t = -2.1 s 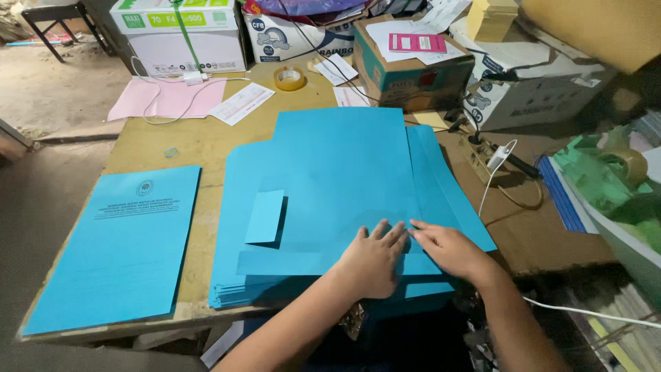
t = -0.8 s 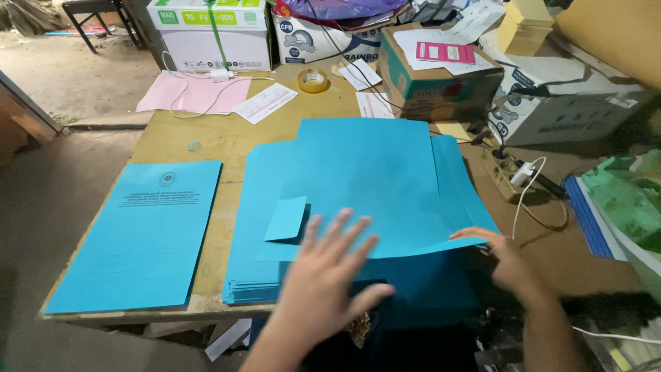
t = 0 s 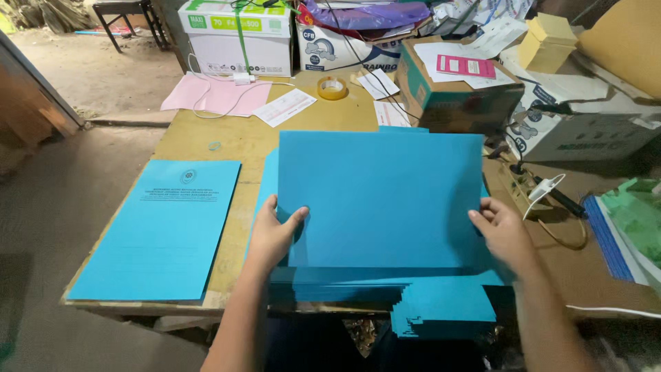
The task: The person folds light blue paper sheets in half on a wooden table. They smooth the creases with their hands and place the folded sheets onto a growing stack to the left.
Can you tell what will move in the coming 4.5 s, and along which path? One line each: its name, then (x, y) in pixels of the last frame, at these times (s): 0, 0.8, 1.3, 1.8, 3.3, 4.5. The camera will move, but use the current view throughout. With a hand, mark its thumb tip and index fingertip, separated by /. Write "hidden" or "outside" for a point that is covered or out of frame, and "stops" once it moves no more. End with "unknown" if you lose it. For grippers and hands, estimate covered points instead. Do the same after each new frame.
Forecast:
light blue paper folder: (379, 202) (383, 226) (372, 227) (386, 223) (381, 233) (188, 171)
left hand: (305, 210)/(280, 197) (351, 204)/(340, 179) (337, 196)/(325, 177) (336, 195)/(314, 177) (273, 274)/(287, 260) (148, 273)/(153, 284)
right hand: (470, 214)/(474, 214) (444, 254)/(429, 215) (346, 207)/(353, 182) (419, 204)/(436, 187) (421, 242)/(438, 207) (255, 234)/(267, 203)

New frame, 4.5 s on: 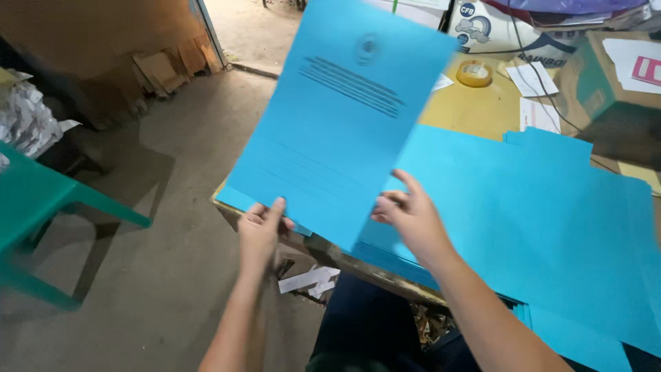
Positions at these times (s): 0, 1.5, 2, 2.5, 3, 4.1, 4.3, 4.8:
light blue paper folder: (341, 124) (297, 167) stops
left hand: (285, 201)/(285, 212) (224, 204)/(232, 192) (224, 206)/(230, 198) (226, 205)/(235, 194) (237, 204)/(246, 183) (441, 229)/(441, 213) stops
right hand: (383, 199)/(397, 174) (322, 207)/(320, 202) (304, 239)/(316, 218) (311, 243)/(317, 223) (317, 246)/(321, 222) (544, 355)/(558, 301) (551, 358)/(560, 304) (564, 348)/(560, 309)

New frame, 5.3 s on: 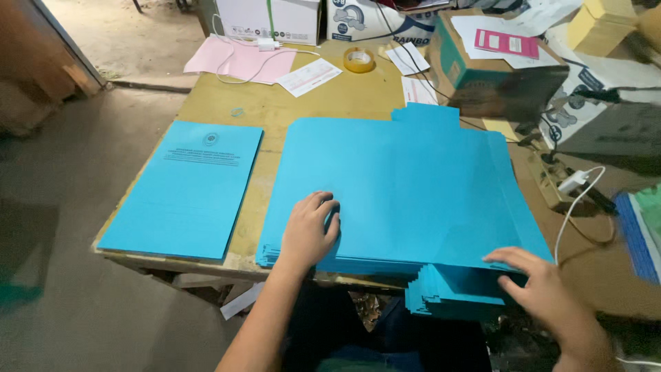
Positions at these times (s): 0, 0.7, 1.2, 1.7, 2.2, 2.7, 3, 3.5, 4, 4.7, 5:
light blue paper folder: (398, 191) (399, 189) (395, 187) (394, 191) (438, 191) (455, 197) (450, 186) (384, 191) (389, 190) (378, 194) (379, 192)
left hand: (337, 216)/(337, 205) (268, 213)/(277, 209) (265, 205)/(274, 211) (270, 201)/(265, 214) (325, 180)/(389, 182) (410, 214)/(411, 206) (431, 260)/(424, 209) (336, 233)/(331, 251) (414, 286)/(421, 261) (417, 263)/(421, 258) (412, 256)/(428, 252)
right hand: (499, 280)/(483, 262) (485, 278)/(470, 262) (482, 283)/(456, 259) (461, 281)/(444, 264) (447, 299)/(436, 261) (456, 276)/(497, 246) (436, 277)/(456, 236) (457, 272)/(457, 259) (430, 286)/(430, 263) (458, 270)/(447, 245) (532, 255)/(546, 222)

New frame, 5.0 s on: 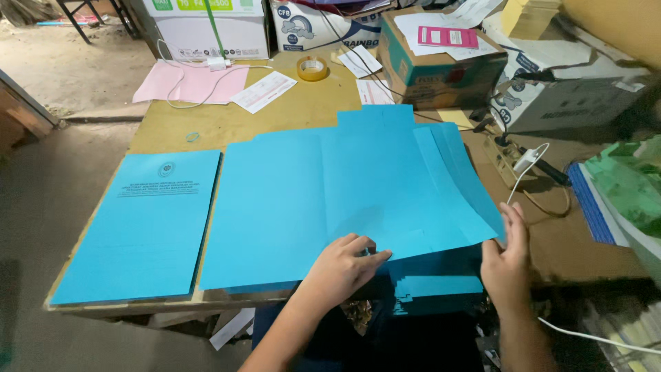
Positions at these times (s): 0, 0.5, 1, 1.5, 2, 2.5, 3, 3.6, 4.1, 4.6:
light blue paper folder: (338, 200) (334, 199) (332, 198) (324, 197) (327, 199) (327, 196) (331, 196) (332, 194) (328, 197) (326, 197)
left hand: (376, 261)/(391, 254) (421, 248)/(410, 218) (423, 224)/(417, 190) (425, 236)/(418, 206) (430, 241)/(416, 204) (426, 236)/(424, 211) (425, 233)/(417, 204) (424, 231)/(415, 203) (422, 226)/(415, 204) (413, 220)/(414, 200)
right hand: (490, 240)/(498, 206) (446, 239)/(469, 208) (423, 258)/(424, 234) (443, 244)/(435, 219) (487, 212)/(495, 188) (430, 221)/(427, 196) (409, 164)/(413, 144) (410, 162)/(416, 146) (431, 232)/(439, 213) (434, 254)/(445, 235)

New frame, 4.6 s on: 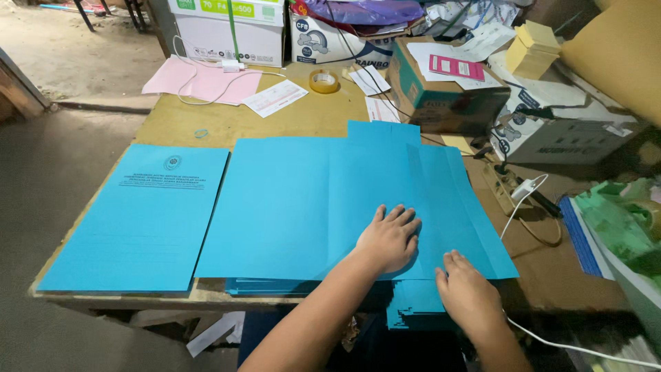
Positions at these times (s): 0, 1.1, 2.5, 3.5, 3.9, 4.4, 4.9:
light blue paper folder: (333, 207) (340, 183) (354, 200) (374, 202) (399, 204) (380, 211) (387, 212)
left hand: (419, 237)/(419, 218) (431, 204)/(420, 161) (424, 283)/(421, 245) (361, 282)/(371, 243) (316, 200)/(313, 203) (315, 204)/(296, 176) (356, 189)/(347, 167)
right hand: (435, 272)/(446, 255) (428, 254)/(426, 240) (435, 236)/(422, 219) (463, 247)/(454, 237) (488, 199)/(482, 216) (443, 226)/(460, 207) (424, 223)/(429, 204)

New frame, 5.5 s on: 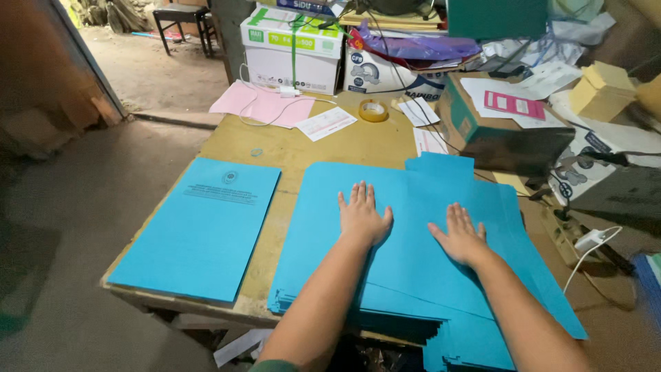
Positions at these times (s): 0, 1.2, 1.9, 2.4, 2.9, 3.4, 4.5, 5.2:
left hand: (389, 209)/(371, 189) (376, 203)/(357, 186) (398, 217)/(394, 192) (384, 204)/(370, 184) (383, 203)/(376, 187) (378, 201)/(375, 185) (373, 199)/(365, 186) (347, 186)/(340, 168)
right hand: (429, 224)/(449, 209) (446, 228)/(464, 216) (443, 232)/(446, 211) (441, 231)/(446, 212) (441, 231)/(448, 212) (439, 231)/(448, 212) (433, 215)/(445, 207) (446, 212)/(442, 203)

